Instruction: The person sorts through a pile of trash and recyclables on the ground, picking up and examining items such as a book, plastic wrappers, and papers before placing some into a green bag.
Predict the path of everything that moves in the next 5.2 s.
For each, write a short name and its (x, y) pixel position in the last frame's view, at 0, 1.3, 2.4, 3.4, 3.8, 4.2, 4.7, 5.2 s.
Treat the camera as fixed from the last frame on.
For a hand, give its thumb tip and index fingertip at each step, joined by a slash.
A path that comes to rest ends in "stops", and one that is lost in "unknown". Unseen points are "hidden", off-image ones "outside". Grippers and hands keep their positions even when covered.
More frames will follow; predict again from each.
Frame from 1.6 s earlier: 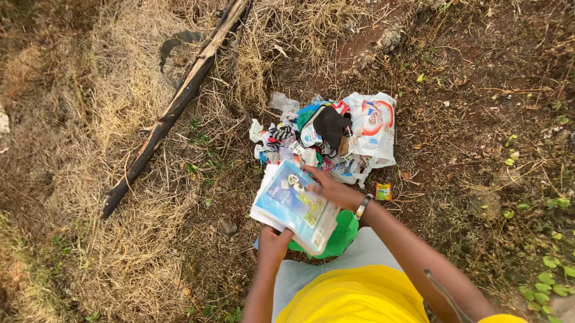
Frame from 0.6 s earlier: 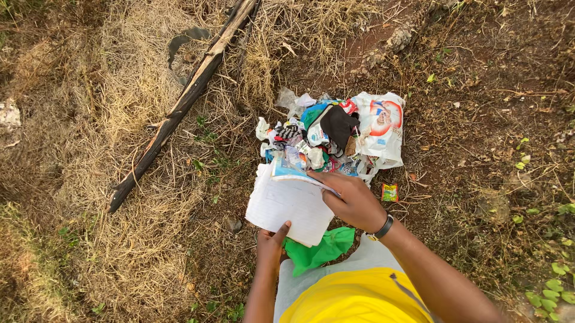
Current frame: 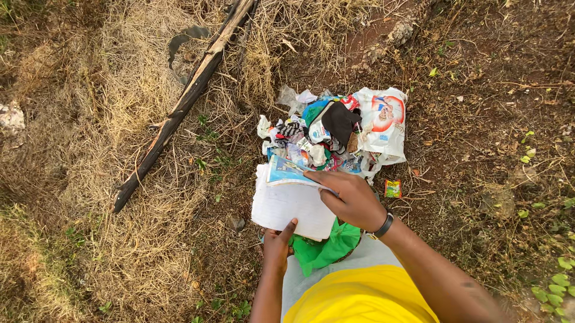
blue-covered book: (293, 197) (289, 188) (346, 157) (323, 133) stops
green bag: (325, 248) (299, 225) (266, 222) (271, 201) (269, 204) (267, 217) (263, 209) (259, 206)
left hand: (294, 221)/(292, 216) (303, 223)/(293, 202) (248, 234)/(241, 214) (249, 218)/(241, 194) (243, 214)/(225, 184) (243, 210)/(220, 181) (250, 219)/(225, 184) (237, 221)/(214, 187)
right hand: (324, 192)/(307, 173) (315, 201)/(307, 187) (356, 157)/(361, 153) (309, 215)/(298, 192) (305, 205)/(294, 192) (291, 209)/(281, 196) (293, 229)/(287, 212) (321, 206)/(318, 203)

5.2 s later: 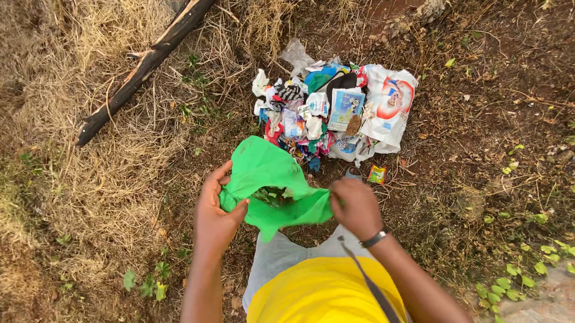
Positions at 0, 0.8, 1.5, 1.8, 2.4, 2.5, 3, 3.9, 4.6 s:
green bag: (271, 188) (290, 190) (285, 194) (289, 194) (289, 181) (294, 185) (305, 201) (334, 194) (306, 207)
left hand: (248, 201)/(229, 161) (260, 180)/(258, 176) (270, 173)/(265, 182) (271, 175)/(264, 184) (278, 178)/(271, 199) (274, 176)/(269, 195) (274, 174)/(277, 186) (312, 191)/(301, 199) (296, 179)/(286, 191)
right hand: (333, 198)/(331, 195) (347, 172)/(345, 166) (316, 195)/(306, 191) (289, 190)/(279, 183) (278, 169)/(270, 161) (281, 168)/(273, 160) (293, 187)/(287, 178) (285, 195)/(279, 188) (282, 192)/(275, 184)

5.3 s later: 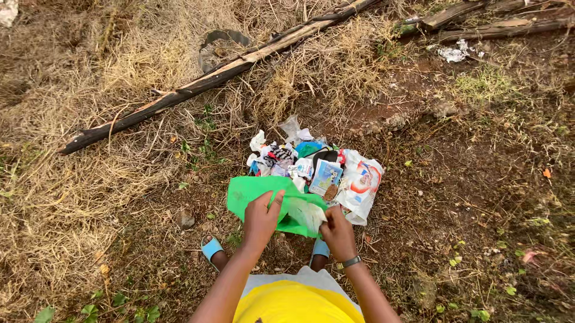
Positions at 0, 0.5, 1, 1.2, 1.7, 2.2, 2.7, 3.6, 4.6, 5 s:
green bag: (272, 205) (261, 224) (289, 236) (283, 239) (277, 214) (276, 212) (277, 209) (295, 216) (273, 193) (286, 205)
folded white paper: (307, 214) (310, 205) (285, 210) (289, 222) (306, 206) (349, 207) (391, 250) stops
purple cloth: hidden hidden hidden hidden hidden hidden hidden hidden (311, 222) (331, 209)
left hand: (284, 192)/(273, 206) (260, 190)/(256, 199) (285, 211)/(284, 203) (279, 209)/(282, 204) (282, 211)/(277, 202) (263, 221)/(257, 210) (262, 219)/(258, 205) (287, 203)/(290, 190) (278, 199)/(279, 190) (275, 201)/(274, 193)
right hand: (322, 222)/(327, 219) (333, 213)/(330, 204) (315, 217)/(308, 204) (330, 217)/(320, 213) (317, 211)/(321, 204) (352, 202)/(356, 198) (346, 195)/(347, 193) (274, 223)/(275, 220) (331, 213)/(326, 209) (348, 206)/(345, 202)

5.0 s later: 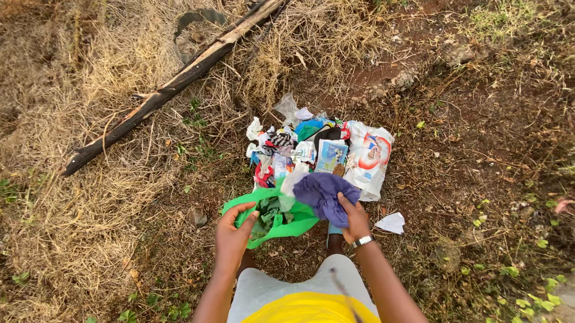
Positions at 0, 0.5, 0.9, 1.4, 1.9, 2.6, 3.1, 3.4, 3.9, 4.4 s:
green bag: (270, 215) (265, 219) (262, 220) (265, 214) (275, 223) (287, 226) (297, 241) (291, 239) (308, 239) (314, 245)
purple cloth: (325, 196) (354, 198) (340, 160) (327, 157) stops
left hand: (256, 214)/(255, 204) (248, 230)/(247, 221) (244, 234)/(241, 220) (250, 234)/(249, 216) (244, 246)/(250, 221) (268, 257)/(280, 232) (274, 266)/(286, 242) (282, 265)/(293, 241) (288, 279)/(301, 252) (290, 282)/(303, 254)
right hand: (340, 197)/(337, 192) (360, 193)/(365, 194) (343, 169)/(357, 163) (321, 215)/(314, 209) (282, 251)/(280, 250) (250, 202)/(252, 196) (251, 219)/(254, 210) (251, 224)/(255, 213) (263, 225)/(268, 214) (269, 225)/(275, 212)

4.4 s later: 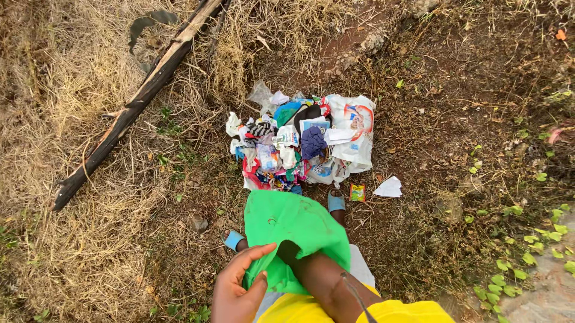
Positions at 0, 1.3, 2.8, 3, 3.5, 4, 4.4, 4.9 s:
green bag: (295, 235) (278, 221) (267, 228) (269, 232) (264, 226) (253, 217) (266, 247) (231, 248)
crumpled beige printed paper: hidden hidden (268, 226) (265, 229) (247, 238) (248, 235) (268, 198) (271, 180)
left hand: (263, 277)/(272, 247) (274, 240)/(261, 225) (219, 234)/(217, 228) (228, 238)/(221, 221) (235, 224)/(227, 213) (232, 215)/(229, 209) (244, 224)/(236, 216) (230, 223)/(218, 216)
right hand: (252, 224)/(257, 210) (268, 232)/(255, 224) (281, 227)/(269, 222) (276, 224)/(265, 218) (268, 238)/(249, 234) (270, 235)/(253, 231) (295, 182)/(294, 183) (306, 178)/(301, 172)

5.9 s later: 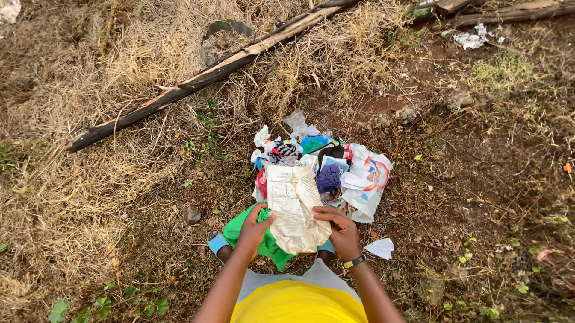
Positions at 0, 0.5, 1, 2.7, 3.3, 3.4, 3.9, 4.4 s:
green bag: (256, 238) (266, 230) (263, 223) hidden (284, 217) (286, 209) (285, 218) (303, 217)
crumpled beige printed paper: (296, 208) (327, 207) (336, 197) (357, 179) stops
left hand: (275, 216)/(273, 207) (256, 218)/(253, 209) (247, 219)/(243, 212) unknown
right hand: (320, 223)/(315, 217) (348, 209)/(345, 215) (356, 190)/(355, 195) (350, 169)/(355, 168) (332, 198)/(330, 192) (327, 205)/(321, 199) (282, 220)/(292, 203) (304, 226)/(305, 212)

